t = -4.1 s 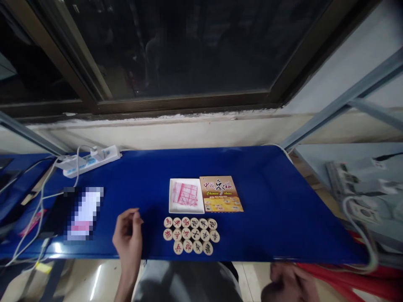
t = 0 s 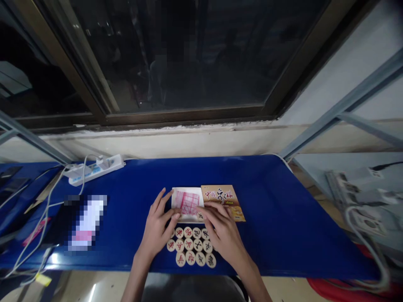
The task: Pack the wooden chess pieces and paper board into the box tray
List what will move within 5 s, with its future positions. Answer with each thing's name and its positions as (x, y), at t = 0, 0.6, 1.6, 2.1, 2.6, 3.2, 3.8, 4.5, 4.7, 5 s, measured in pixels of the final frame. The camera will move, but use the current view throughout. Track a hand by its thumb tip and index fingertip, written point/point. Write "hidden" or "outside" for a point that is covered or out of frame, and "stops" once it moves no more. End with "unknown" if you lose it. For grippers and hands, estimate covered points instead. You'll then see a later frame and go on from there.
round wooden chess piece, red character: (171, 233) (171, 233) (167, 229) (187, 221) (185, 214) stops
round wooden chess piece, black character: hidden hidden (220, 232) (197, 223) (192, 215) stops
round wooden chess piece, red character: (181, 259) (181, 259) (181, 259) (181, 259) (181, 259) (181, 259) (181, 259) (181, 259) (181, 259) (172, 260)
left hand: (176, 214)/(181, 212) (174, 213)/(178, 205) (167, 234)/(166, 229) (186, 227)/(185, 218) (180, 214)/(184, 208) (159, 215)/(164, 214) (164, 232)/(166, 229) (182, 269)/(175, 258) (181, 264)/(176, 258) (170, 262)/(171, 256)
right hand: (208, 217)/(196, 208) (213, 223)/(204, 211) (222, 239)/(220, 228) (201, 228)/(198, 220) (196, 211)/(191, 208) (210, 216)/(200, 204) (229, 231)/(225, 230) (214, 267)/(219, 255) (213, 264)/(216, 257) (222, 264)/(221, 256)

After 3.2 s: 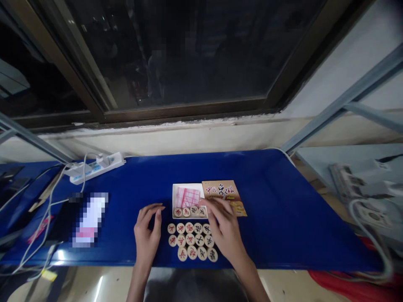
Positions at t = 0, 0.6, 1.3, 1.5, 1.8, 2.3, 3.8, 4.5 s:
round wooden chess piece, red character: (183, 254) (183, 254) (183, 254) (183, 254) (174, 255) (186, 198) hidden (176, 203)
round wooden chess piece, black character: (212, 254) (212, 254) (212, 254) (212, 254) (220, 255) (195, 201) hidden hidden
left hand: (160, 211)/(165, 210) (165, 228)/(167, 225) (184, 263)/(177, 253) (183, 258)/(178, 253) (172, 257)/(172, 251) (186, 203)/(184, 198) (175, 204)/(181, 200) (175, 203)/(180, 200)
right hand: (211, 212)/(201, 200) (230, 226)/(226, 225) (216, 261)/(220, 249) (215, 258)/(217, 251) (223, 258)/(222, 251) (198, 206)/(194, 197) (203, 206)/(192, 199) (204, 207)/(195, 204)

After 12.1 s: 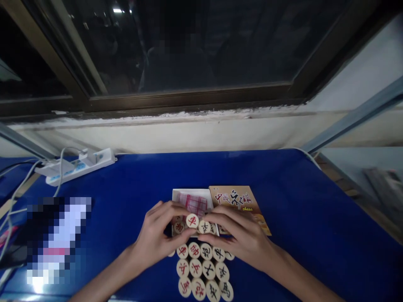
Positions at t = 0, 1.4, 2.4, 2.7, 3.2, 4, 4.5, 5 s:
round wooden chess piece, black character: (205, 226) (197, 216) stops
round wooden chess piece, red character: (170, 249) (170, 249) (168, 250) (162, 249) (188, 224) (186, 205) (176, 202) hidden
round wooden chess piece, black character: (230, 254) (230, 254) (232, 255) (237, 255) (208, 231) (198, 209) (202, 203) hidden
left hand: (194, 228)/(190, 218) (179, 208)/(187, 204) (164, 255)/(168, 245) (160, 258)/(162, 246) (187, 231)/(189, 221) (184, 211)/(189, 201) (179, 205)/(183, 197) (179, 205)/(186, 201)
right hand: (204, 232)/(203, 223) (208, 218)/(195, 204) (239, 265)/(231, 250) (242, 264)/(239, 251) (213, 235)/(205, 224) (200, 214)/(194, 204) (205, 207)/(198, 201) (204, 211)/(193, 204)

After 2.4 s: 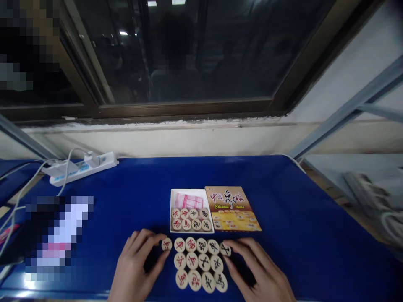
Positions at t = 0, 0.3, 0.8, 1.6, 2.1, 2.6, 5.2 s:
round wooden chess piece, red character: (166, 244) (161, 243) (185, 215) (184, 201) (175, 200) hidden (176, 203)
round wooden chess piece, black character: (225, 248) (230, 248) (203, 222) (195, 203) (198, 201) hidden (202, 203)
round wooden chess piece, red character: (182, 279) (182, 279) (182, 279) (182, 279) (182, 279) (182, 279) (179, 243)
left hand: (163, 247)/(167, 239) (159, 250)/(161, 239) (184, 220)/(186, 211) (182, 204)/(187, 195) (177, 202)/(181, 194) (177, 202)/(184, 199) (177, 248)/(177, 238)
right hand: (232, 256)/(225, 243) (235, 256)/(232, 244) (207, 225)/(200, 213) (196, 207)/(191, 198) (201, 203)/(195, 198) (200, 206)/(190, 202) unknown

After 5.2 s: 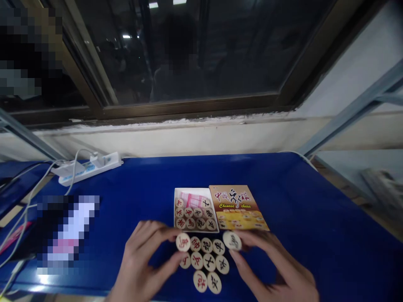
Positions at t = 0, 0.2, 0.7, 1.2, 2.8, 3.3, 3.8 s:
round wooden chess piece, red character: (183, 242) (191, 207) (189, 201) stops
round wooden chess piece, black character: hidden (206, 211) (198, 203) stops
round wooden chess piece, red character: (200, 281) (200, 281) (200, 281) (200, 281) hidden (192, 198) (185, 193)
round wooden chess piece, black character: (214, 283) (214, 283) (214, 283) (214, 283) hidden (203, 195) (205, 195)
left hand: (180, 248)/(180, 237) (192, 213)/(190, 203) (184, 200)/(188, 193) (181, 201)/(191, 196) unknown

